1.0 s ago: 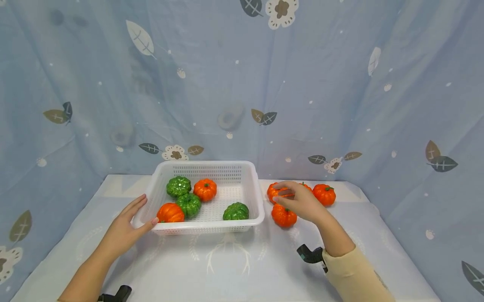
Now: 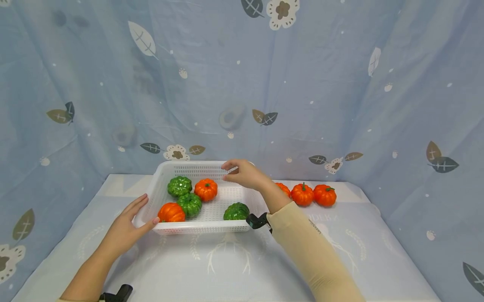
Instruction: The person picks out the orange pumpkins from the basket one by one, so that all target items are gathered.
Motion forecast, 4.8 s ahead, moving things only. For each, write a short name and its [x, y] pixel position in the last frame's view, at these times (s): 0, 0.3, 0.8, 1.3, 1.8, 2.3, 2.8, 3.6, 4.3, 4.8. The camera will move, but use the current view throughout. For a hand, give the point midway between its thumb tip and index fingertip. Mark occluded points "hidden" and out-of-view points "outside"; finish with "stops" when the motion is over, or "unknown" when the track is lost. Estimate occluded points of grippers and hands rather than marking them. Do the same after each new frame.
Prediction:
orange pumpkin: [206, 190] [206, 190] [206, 190] [206, 191] [205, 191] [206, 186] [218, 172] [255, 180] [300, 191] [314, 203]
right hand: [219, 174] [215, 174] [209, 182] [207, 187] [207, 188] [208, 183] [220, 170] [257, 177] [302, 188] [317, 203]

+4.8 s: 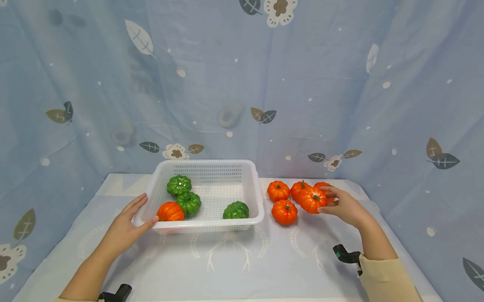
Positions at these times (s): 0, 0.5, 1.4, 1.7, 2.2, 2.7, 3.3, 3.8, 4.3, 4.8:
orange pumpkin: [313, 200] [312, 211] [310, 215] stops
right hand: [316, 200] [317, 211] [314, 215] [315, 214] [314, 202] [287, 190] [243, 191] [212, 193] [180, 204] [166, 208]

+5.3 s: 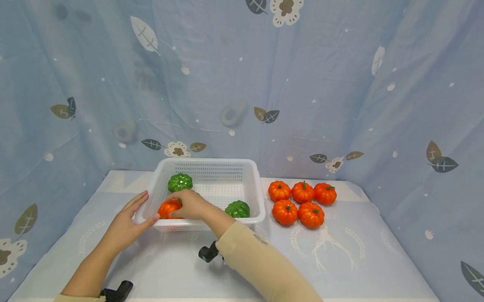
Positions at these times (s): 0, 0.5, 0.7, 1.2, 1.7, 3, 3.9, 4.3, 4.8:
orange pumpkin: [170, 211] [171, 210] [171, 210] [173, 209] [185, 195] [278, 191] [328, 198] [338, 205] [337, 213]
right hand: [164, 209] [166, 209] [165, 209] [167, 206] [182, 191] [282, 188] [335, 193] [344, 201] [345, 209]

